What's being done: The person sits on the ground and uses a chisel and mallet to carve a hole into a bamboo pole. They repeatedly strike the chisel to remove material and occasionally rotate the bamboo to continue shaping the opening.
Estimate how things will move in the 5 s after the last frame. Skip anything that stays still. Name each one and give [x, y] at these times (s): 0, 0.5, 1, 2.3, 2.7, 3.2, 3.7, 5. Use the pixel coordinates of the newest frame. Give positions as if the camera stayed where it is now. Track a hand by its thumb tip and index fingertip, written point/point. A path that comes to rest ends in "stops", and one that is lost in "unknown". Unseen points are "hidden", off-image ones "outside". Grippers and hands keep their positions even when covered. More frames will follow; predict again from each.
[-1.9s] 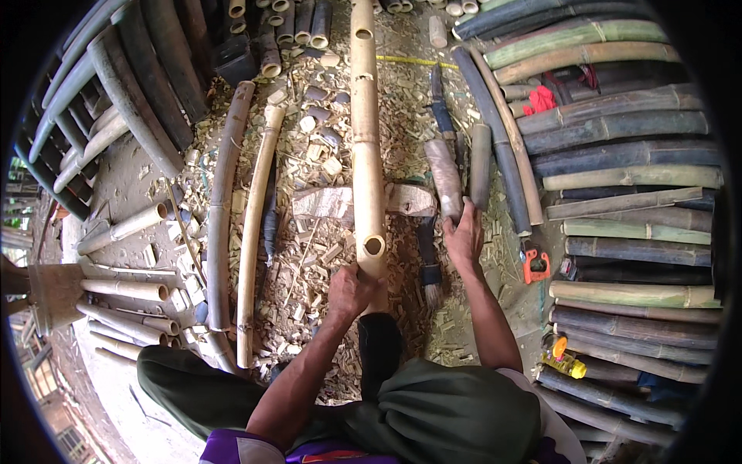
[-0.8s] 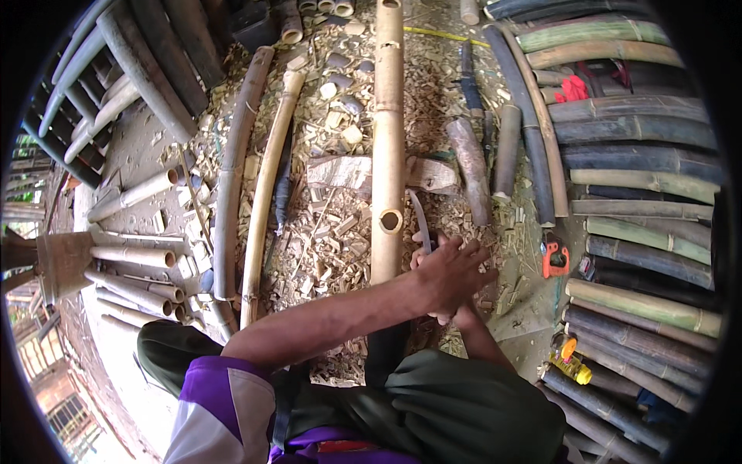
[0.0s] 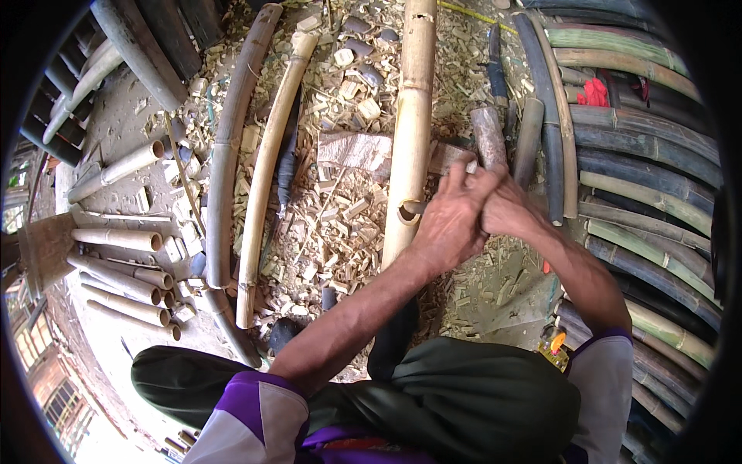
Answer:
curved knife with black-wrapped handle: [422, 209] [430, 233] [404, 262] [383, 275] [376, 278] [392, 281] [408, 284] hidden
left hand: [471, 219]/[496, 166] [480, 250]/[487, 188] [406, 305]/[396, 243] [369, 309]/[357, 283] [384, 314]/[361, 298] [370, 240]/[366, 237] [412, 310]/[396, 304] [470, 244]/[506, 212]
right hand: [463, 211]/[454, 191] [464, 238]/[461, 220] [416, 243]/[395, 244] [401, 239]/[388, 248] [382, 238]/[377, 247] [413, 212]/[397, 212] [403, 242]/[401, 256] [449, 226]/[454, 211]

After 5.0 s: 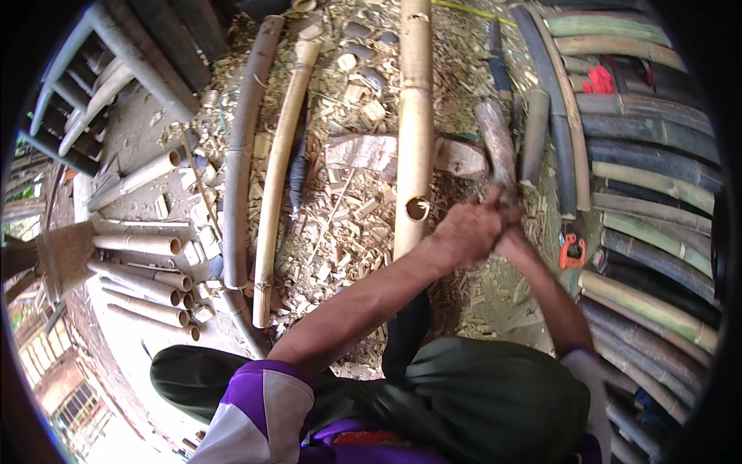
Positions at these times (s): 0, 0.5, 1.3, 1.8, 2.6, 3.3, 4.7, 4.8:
curved knife with black-wrapped handle: hidden [469, 174] [426, 281] [453, 218] [455, 242] stops
thin pale bamboo pole: [275, 177] [275, 177] [275, 177] [278, 174] [374, 137] [450, 118] [457, 74] [357, 97]
left hand: [480, 240]/[515, 207] [475, 198]/[477, 140] [436, 284]/[482, 244] [280, 202]/[263, 188] [385, 146]/[375, 132] [451, 181]/[446, 143] [457, 151]/[437, 124] [372, 152]/[355, 139]
right hand: [459, 223]/[465, 209] [461, 187]/[458, 175] [421, 258]/[418, 248] [445, 232]/[459, 226] [357, 261]/[369, 240] [394, 249]/[404, 222] [396, 246]/[406, 221] [367, 264]/[380, 242]

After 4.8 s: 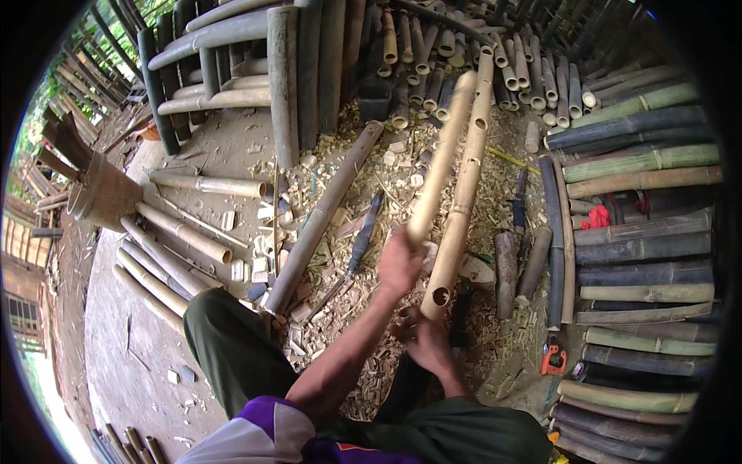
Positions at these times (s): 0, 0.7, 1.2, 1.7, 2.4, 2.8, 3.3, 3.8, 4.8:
thick pale bamboo pole with holes: [464, 203] [465, 215] [463, 221] [470, 216] [477, 219] [465, 222] [467, 221] [466, 217] [467, 214]
thin pale bamboo pole: [425, 209] [353, 233] stops
chisel with wooden handle: [527, 250] [527, 250] [527, 250] [536, 248] [539, 246] [511, 277] [503, 282] [488, 254] [456, 266]
left hand: [425, 249]/[415, 238] [428, 318]/[414, 307] [449, 332]/[427, 328] [433, 333]/[418, 325] [423, 333]/[414, 325] [418, 333]/[402, 325] [450, 297]/[469, 291] [450, 301]/[474, 296] [455, 274]/[454, 260]
right hand: [398, 327]/[409, 317] [442, 279]/[460, 278] [438, 282]/[463, 275] [522, 253]/[519, 257] [525, 254]/[526, 254] [508, 274]/[507, 267] [501, 281]/[491, 280] [490, 267]/[486, 258] [426, 290]/[450, 285]

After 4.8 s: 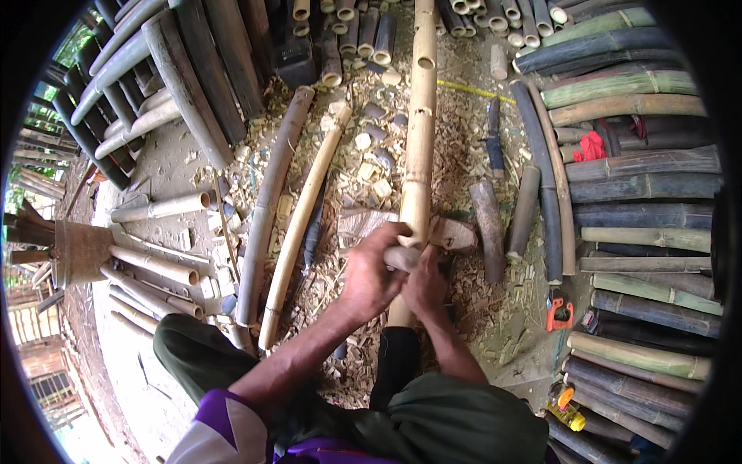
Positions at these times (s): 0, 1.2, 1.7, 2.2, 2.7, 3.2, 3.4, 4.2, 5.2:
thick pale bamboo pole with holes: [416, 176] [424, 177] [423, 177] [430, 177] [416, 211] stops
chisel with wooden handle: [402, 258] [353, 220] [365, 230] [370, 232] [439, 165] [441, 150] [445, 150] [436, 156] [438, 143]
wooden club mallet: [489, 229] [489, 229] [489, 229] [489, 229] [489, 219] [491, 220] [491, 219] [541, 156] [587, 4]
left hand: [413, 256]/[409, 239] [378, 219]/[375, 210] [390, 233]/[387, 230] [393, 227]/[391, 222] [465, 177]/[462, 182] [473, 160]/[465, 173] [474, 163]/[466, 173] [465, 175]/[463, 172] [470, 139]/[469, 149]
right hand: [396, 264]/[423, 252] [391, 264]/[420, 251] [393, 265]/[419, 251] [396, 265]/[422, 251] [485, 248]/[508, 232] [479, 255]/[508, 233] [480, 256]/[508, 233] [532, 217]/[544, 184] [539, 34]/[563, 7]

